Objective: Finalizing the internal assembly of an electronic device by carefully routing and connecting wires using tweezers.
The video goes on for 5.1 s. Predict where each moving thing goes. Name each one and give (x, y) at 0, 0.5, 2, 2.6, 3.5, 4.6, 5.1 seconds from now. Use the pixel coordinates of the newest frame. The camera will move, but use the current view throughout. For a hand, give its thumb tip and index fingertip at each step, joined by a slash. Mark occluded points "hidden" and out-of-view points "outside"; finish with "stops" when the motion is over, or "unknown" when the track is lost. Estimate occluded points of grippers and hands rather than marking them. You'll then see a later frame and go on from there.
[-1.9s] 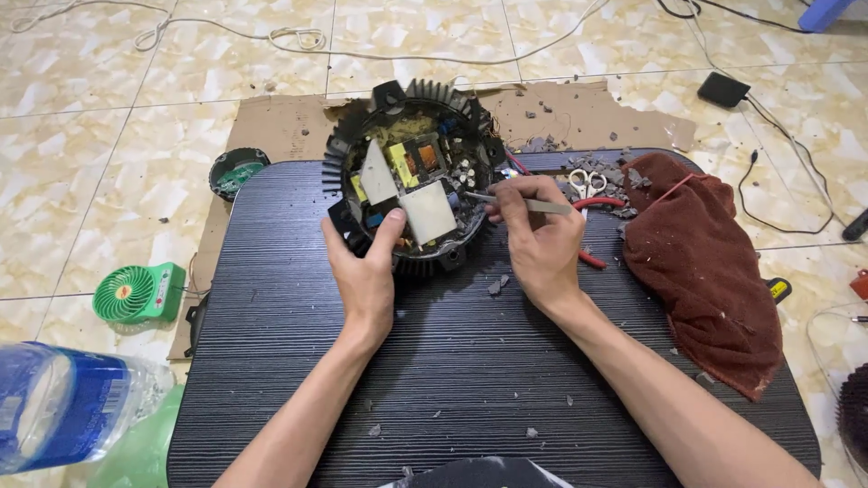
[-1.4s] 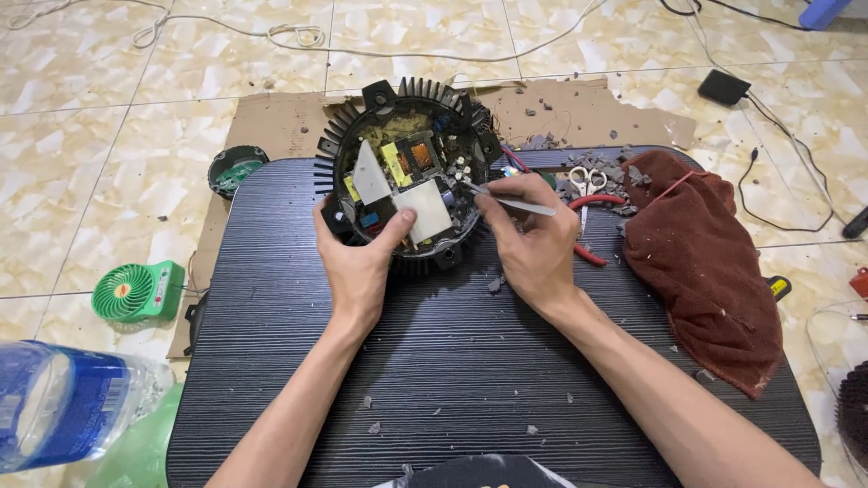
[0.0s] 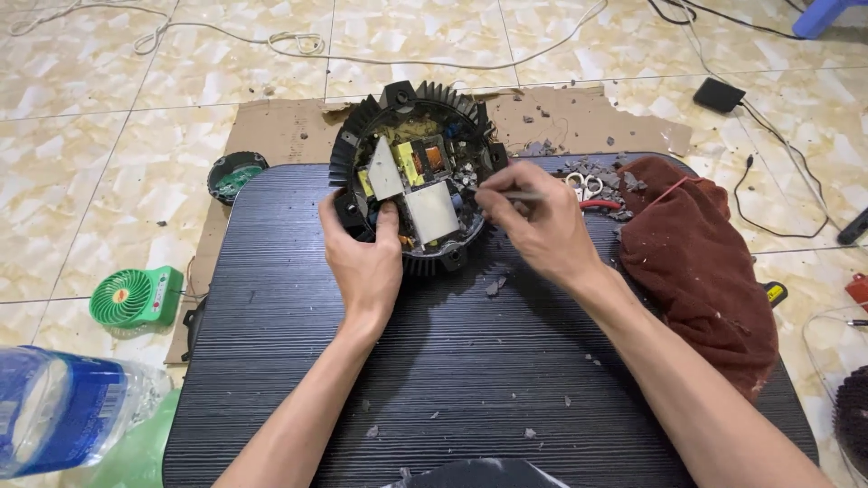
metal tweezers: (513, 195) (511, 198) (522, 194) (509, 197) (500, 190) (511, 209) (525, 213)
left hand: (388, 212)/(342, 188) (385, 215)/(343, 191) (385, 211)/(343, 191) (385, 217)/(340, 196) (377, 215)/(344, 196) (381, 225)/(346, 213) (377, 226)/(349, 216)
right hand: (479, 193)/(483, 193) (478, 200)/(485, 193) (493, 187)/(498, 187) (482, 193)/(491, 191) (471, 178)/(480, 188) (480, 191)/(486, 208) (502, 197)/(505, 210)

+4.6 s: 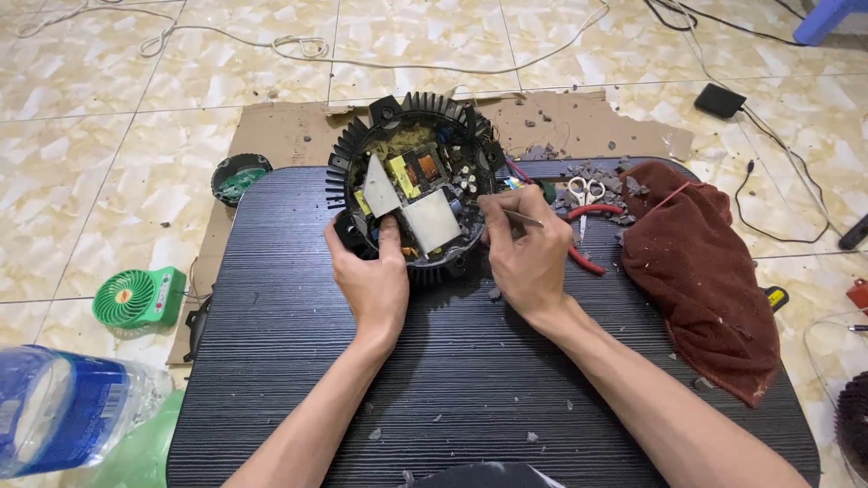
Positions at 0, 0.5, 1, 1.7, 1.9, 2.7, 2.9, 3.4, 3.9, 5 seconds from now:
metal tweezers: (515, 216) (529, 219) (538, 213) (521, 197) (524, 195) (521, 198) (513, 198) (506, 195) (480, 190) hidden
left hand: (385, 230)/(351, 218) (381, 231)/(353, 221) (388, 229)/(354, 215) (423, 232)/(347, 212) (419, 235)/(348, 216) (421, 231)/(349, 212) (422, 231)/(349, 211) (421, 232)/(347, 215) (422, 232)/(349, 215) (419, 224)/(351, 204)
right hand: (484, 197)/(490, 214) (507, 203)/(510, 216) (509, 199)/(515, 201) (494, 184)/(506, 182) (509, 187)/(513, 180) (496, 193)/(508, 185) (488, 197)/(501, 189) (479, 194)/(484, 193) (560, 134)/(543, 215) (527, 134)/(508, 211)

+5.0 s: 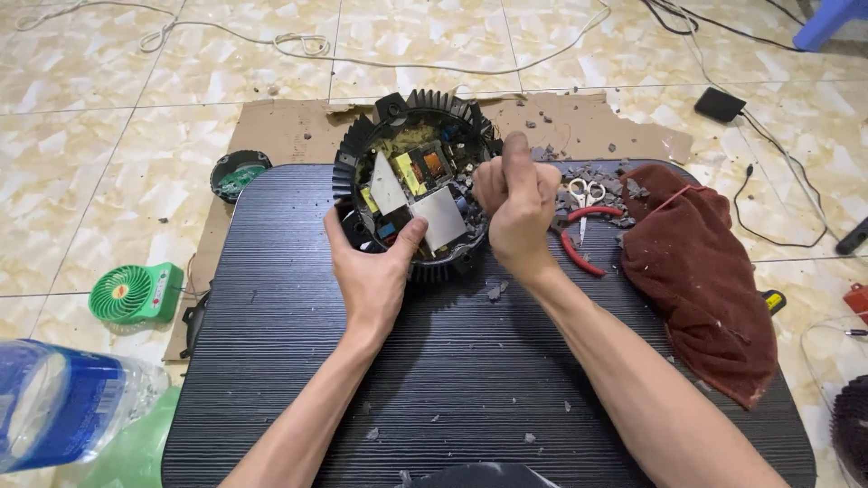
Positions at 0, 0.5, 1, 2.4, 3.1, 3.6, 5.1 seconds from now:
round black finned housing with circuit board: (416, 184) (420, 184) (426, 180) (438, 178) (444, 173) (440, 176) (433, 180)
left hand: (416, 226)/(348, 204) (419, 222)/(349, 203) (424, 208)/(347, 177) (447, 200)/(357, 186) (445, 195)/(358, 181) (447, 194)/(356, 178) (437, 205)/(356, 205)
right hand: (525, 137)/(505, 214) (521, 128)/(510, 200) (498, 95)/(507, 154) (530, 148)/(527, 220) (516, 158)/(501, 235) (523, 117)/(508, 185) (592, 170)/(533, 233)

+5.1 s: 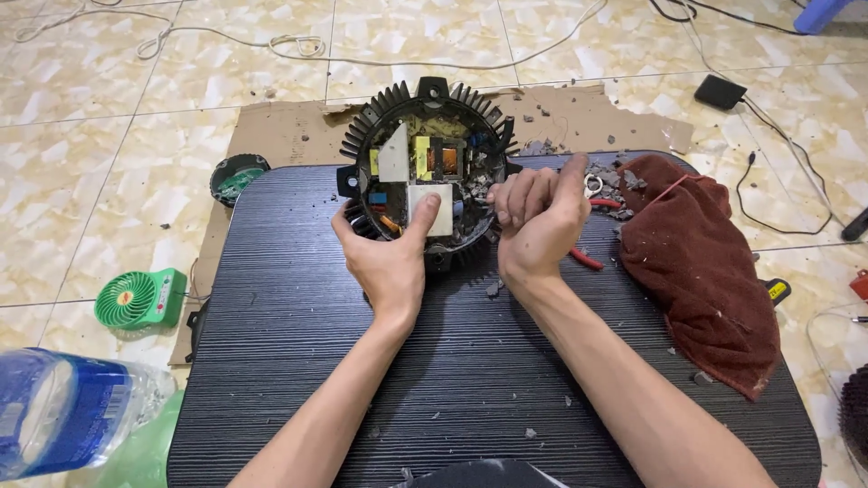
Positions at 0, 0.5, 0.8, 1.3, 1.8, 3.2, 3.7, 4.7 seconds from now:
metal tweezers: hidden hidden hidden hidden hidden (524, 153) (522, 205) (525, 224)
right hand: (585, 158)/(528, 223) (561, 140)/(505, 196) (543, 135)/(486, 200) (522, 120)/(487, 193) (553, 167)/(498, 226) (491, 154)/(514, 185) (494, 176)/(506, 220) (483, 199)/(498, 224)

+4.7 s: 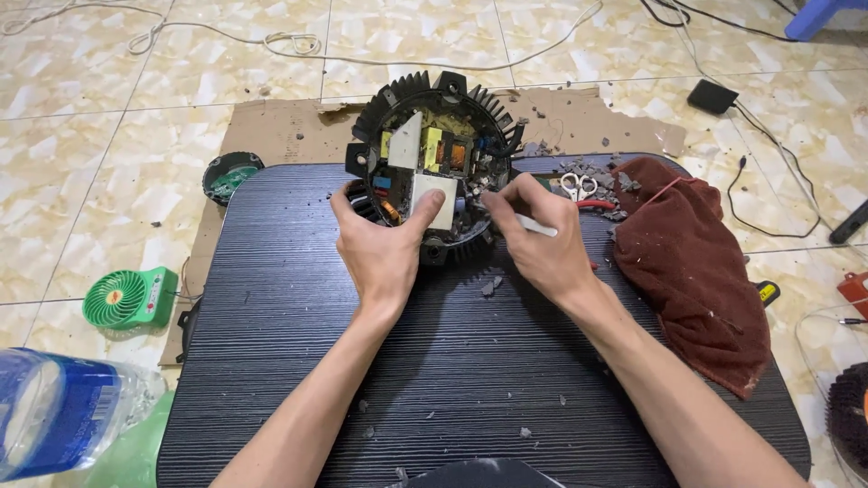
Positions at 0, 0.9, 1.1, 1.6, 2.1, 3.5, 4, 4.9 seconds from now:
metal tweezers: (522, 221) (508, 230) (502, 229) (501, 236) (486, 223) (505, 232) (509, 228) (512, 215)
left hand: (435, 197)/(353, 187) (430, 184)/(346, 181) (429, 181)/(340, 184) (437, 191)/(352, 183) (428, 196)/(350, 180) stops
right hand: (481, 195)/(495, 221) (482, 215)/(503, 224) (473, 213)/(495, 223) (470, 216)/(488, 234) (478, 233)/(500, 245) (480, 223)/(485, 234) (482, 219)/(498, 222) (476, 202)/(494, 213)

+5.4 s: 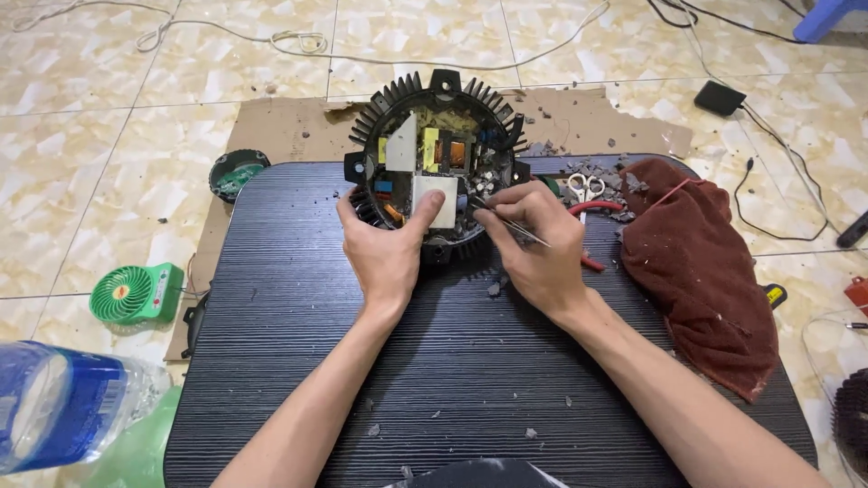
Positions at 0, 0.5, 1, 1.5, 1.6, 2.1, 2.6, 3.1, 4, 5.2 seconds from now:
metal tweezers: (511, 222) (516, 211) (533, 217) (528, 220) (532, 219) (524, 215) (516, 223) (527, 211) (539, 206) (517, 224)
right hand: (479, 208)/(498, 216) (481, 191)/(492, 201) (493, 196)/(506, 208) (487, 194)/(498, 208) (491, 192)/(503, 208) (489, 188)/(496, 208) (484, 204)/(490, 221) (483, 187)/(498, 200) (488, 196)/(501, 209) (482, 214)/(508, 218)

